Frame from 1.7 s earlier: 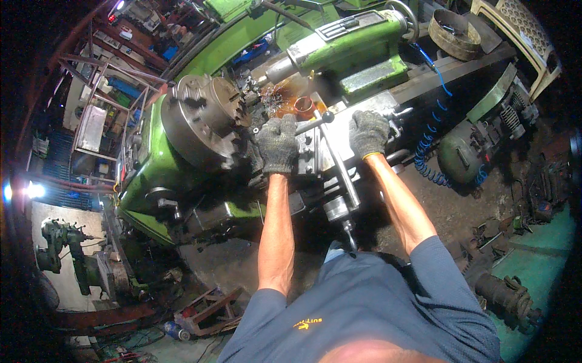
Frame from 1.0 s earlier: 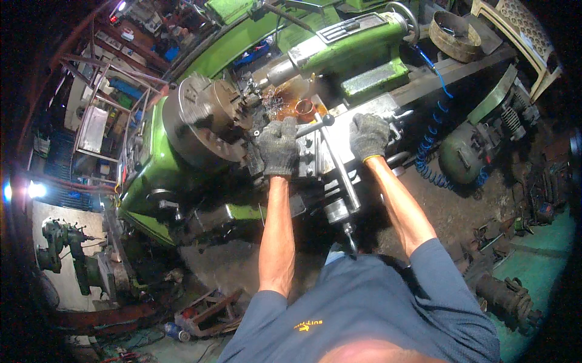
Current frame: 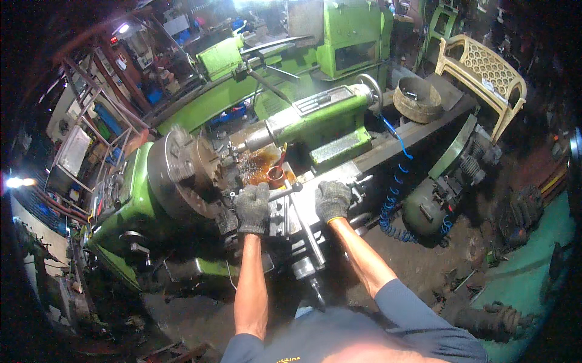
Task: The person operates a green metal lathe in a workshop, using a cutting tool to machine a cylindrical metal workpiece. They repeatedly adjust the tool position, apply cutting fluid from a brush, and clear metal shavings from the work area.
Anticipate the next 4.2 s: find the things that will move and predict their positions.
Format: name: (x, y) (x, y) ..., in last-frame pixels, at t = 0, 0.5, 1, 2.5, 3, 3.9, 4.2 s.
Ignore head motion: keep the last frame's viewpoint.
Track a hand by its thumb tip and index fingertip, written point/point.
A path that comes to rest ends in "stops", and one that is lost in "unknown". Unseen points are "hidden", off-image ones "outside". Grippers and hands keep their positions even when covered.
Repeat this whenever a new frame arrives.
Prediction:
left hand: (265, 185)/(261, 193) (265, 185)/(262, 196) (267, 185)/(264, 194) (272, 198)/(276, 196) stops
right hand: (318, 191)/(323, 190) (317, 191)/(323, 191) (317, 191)/(324, 190) (331, 187)/(339, 185) stops

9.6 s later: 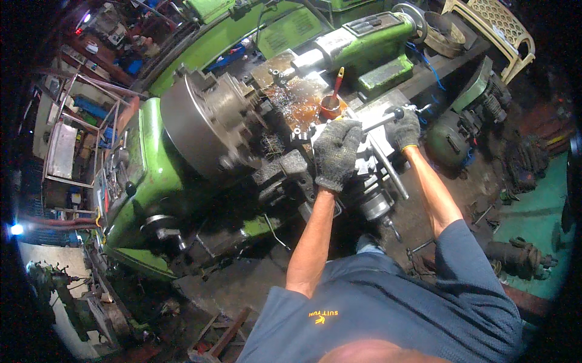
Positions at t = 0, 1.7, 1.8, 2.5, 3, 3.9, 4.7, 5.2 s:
blue air blow gun: (425, 62) (425, 62) (425, 62) (425, 62) (415, 60) (364, 52) (323, 61) (294, 70)
tailstock handwheel: (412, 23) (430, 26) (421, 25) (418, 18) stops
square tool post with locking handle: (341, 152) (355, 128) (353, 131) (349, 134) (361, 126) (358, 143) stops
left hand: (357, 131)/(356, 126) (399, 123)/(395, 129) (398, 125)/(394, 131) (387, 126)/(386, 135) (376, 114)/(376, 117) (377, 96)/(373, 111) (377, 98)/(376, 112) (379, 98)/(378, 112)
right hand: (387, 117)/(391, 112) (422, 20)/(424, 23) (417, 20)/(421, 22) (422, 27)/(416, 23) (406, 60)/(405, 55) (363, 71)/(353, 63) (328, 68)/(318, 65) (303, 80)/(303, 74)

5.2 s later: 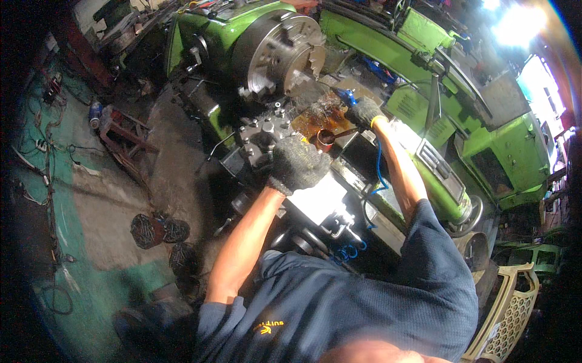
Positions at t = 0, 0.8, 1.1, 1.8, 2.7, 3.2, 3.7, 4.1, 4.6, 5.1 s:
blue air blow gun: (347, 97) (352, 96) (363, 104) (369, 129) (428, 271) (443, 252) (437, 236) (427, 240) stops
square tool post with locking handle: (270, 140) (272, 138) (271, 139) (273, 142) (286, 146) (274, 149) (273, 140) stops
left hand: (326, 158)/(313, 162) (327, 158)/(314, 161) (325, 158)/(311, 162) (326, 158)/(314, 160) (307, 159)/(305, 159) (304, 172)/(298, 159) (314, 174)/(306, 167) (215, 154)/(214, 148) (216, 161)/(214, 164) (214, 160)/(212, 160)
right hand: (347, 113)/(355, 113) (349, 113)/(353, 114) (358, 121)/(364, 120) (369, 146)/(374, 144) (420, 264)/(428, 264) (435, 251)/(444, 249) (428, 238)/(437, 239) (405, 270)/(419, 271) (287, 307)/(298, 304) (278, 271)/(287, 272)

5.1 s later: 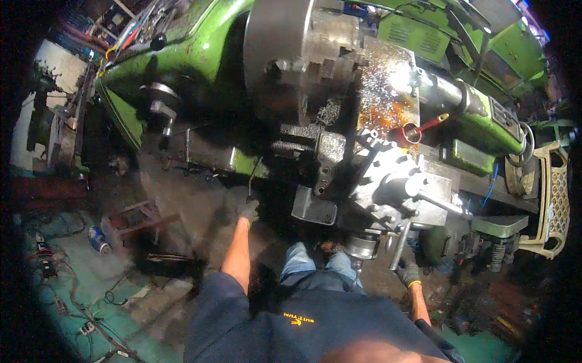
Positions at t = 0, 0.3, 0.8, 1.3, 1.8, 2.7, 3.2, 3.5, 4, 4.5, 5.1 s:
steel extension pipe: (400, 243) (400, 243) (400, 243) (400, 243) (400, 243) (400, 243) (404, 219) (403, 213) (416, 272) (400, 153) (441, 106)
T-handle chuck key: (187, 145) (187, 145) (187, 145) (187, 145) (187, 145) (197, 81) outside outside outside outside outside
round lathe chuck: (296, 59) (296, 59) (296, 59) (301, 44) (317, 49) (302, 34) (302, 48) stops
left hand: (258, 203)/(255, 203) (254, 242)/(252, 238) (231, 182)/(230, 177) (166, 50)/(166, 33) (181, 148)/(178, 141) (193, 72)/(195, 71) outside (328, 1)/outside (358, 11)/outside (367, 29)/(357, 11) (367, 17)/(361, 6)
right hand: (395, 266)/(400, 260) (402, 264)/(405, 259) (475, 256)/(481, 249) (294, 106)/(313, 73) (294, 62)/(309, 30) (299, 108)/(316, 62) (406, 233)/(413, 231) (399, 223)/(399, 226) (397, 289)/(397, 287) (397, 203)/(400, 205) (447, 155)/(463, 167)

